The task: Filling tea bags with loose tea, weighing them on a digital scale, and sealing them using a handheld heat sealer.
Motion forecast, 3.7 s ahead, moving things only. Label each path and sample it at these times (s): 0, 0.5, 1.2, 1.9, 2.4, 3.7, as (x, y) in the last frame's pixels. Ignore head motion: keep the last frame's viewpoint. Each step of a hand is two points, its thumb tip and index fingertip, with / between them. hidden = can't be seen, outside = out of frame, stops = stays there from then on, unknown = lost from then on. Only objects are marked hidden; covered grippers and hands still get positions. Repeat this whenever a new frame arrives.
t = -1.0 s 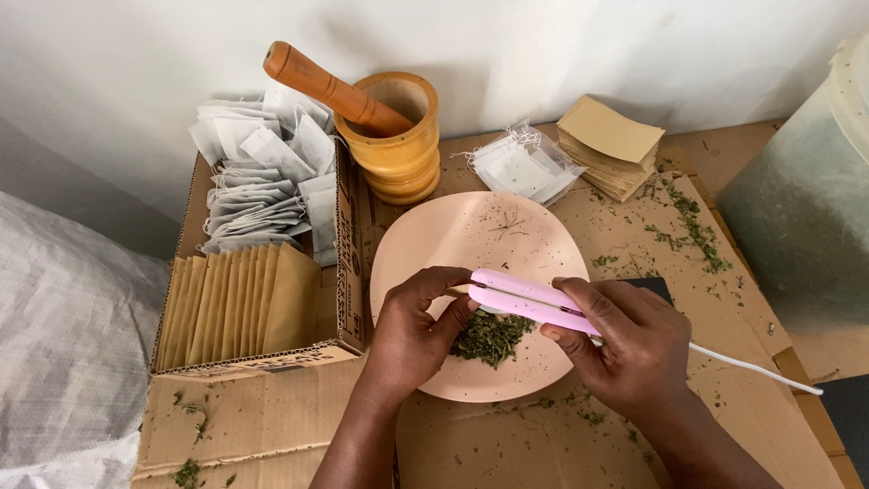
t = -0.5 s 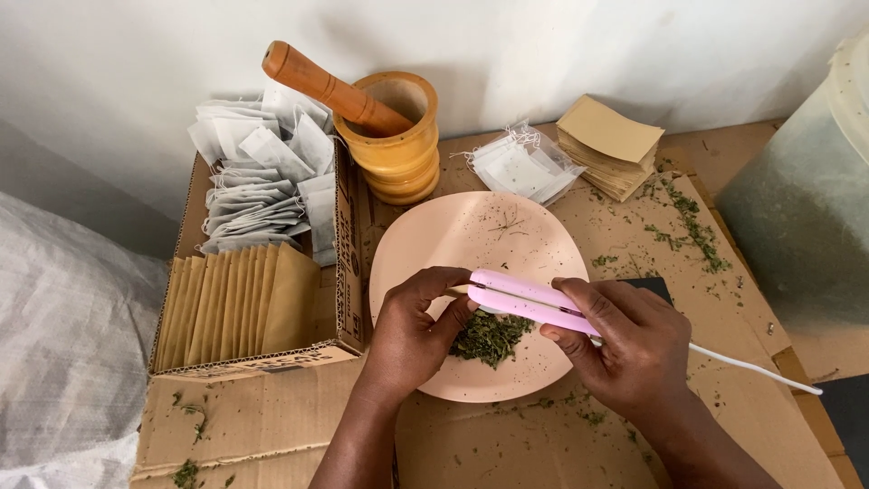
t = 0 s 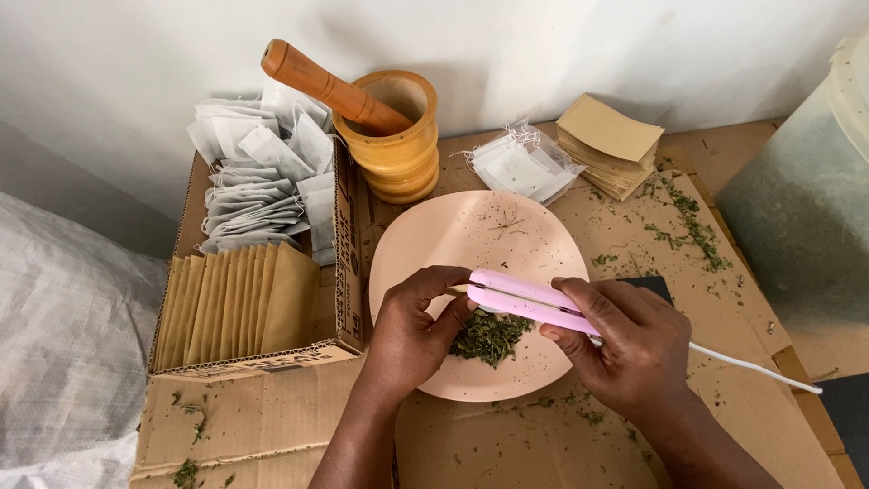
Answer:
pink handheld heat sealer: (540, 303) (539, 304) (539, 305) (535, 306) (536, 306) (572, 281)
right hand: (546, 323)/(559, 280) (545, 325)/(559, 280) (547, 324)/(559, 282) (547, 325)/(557, 286) (546, 326)/(558, 286) (571, 316)/(590, 264)

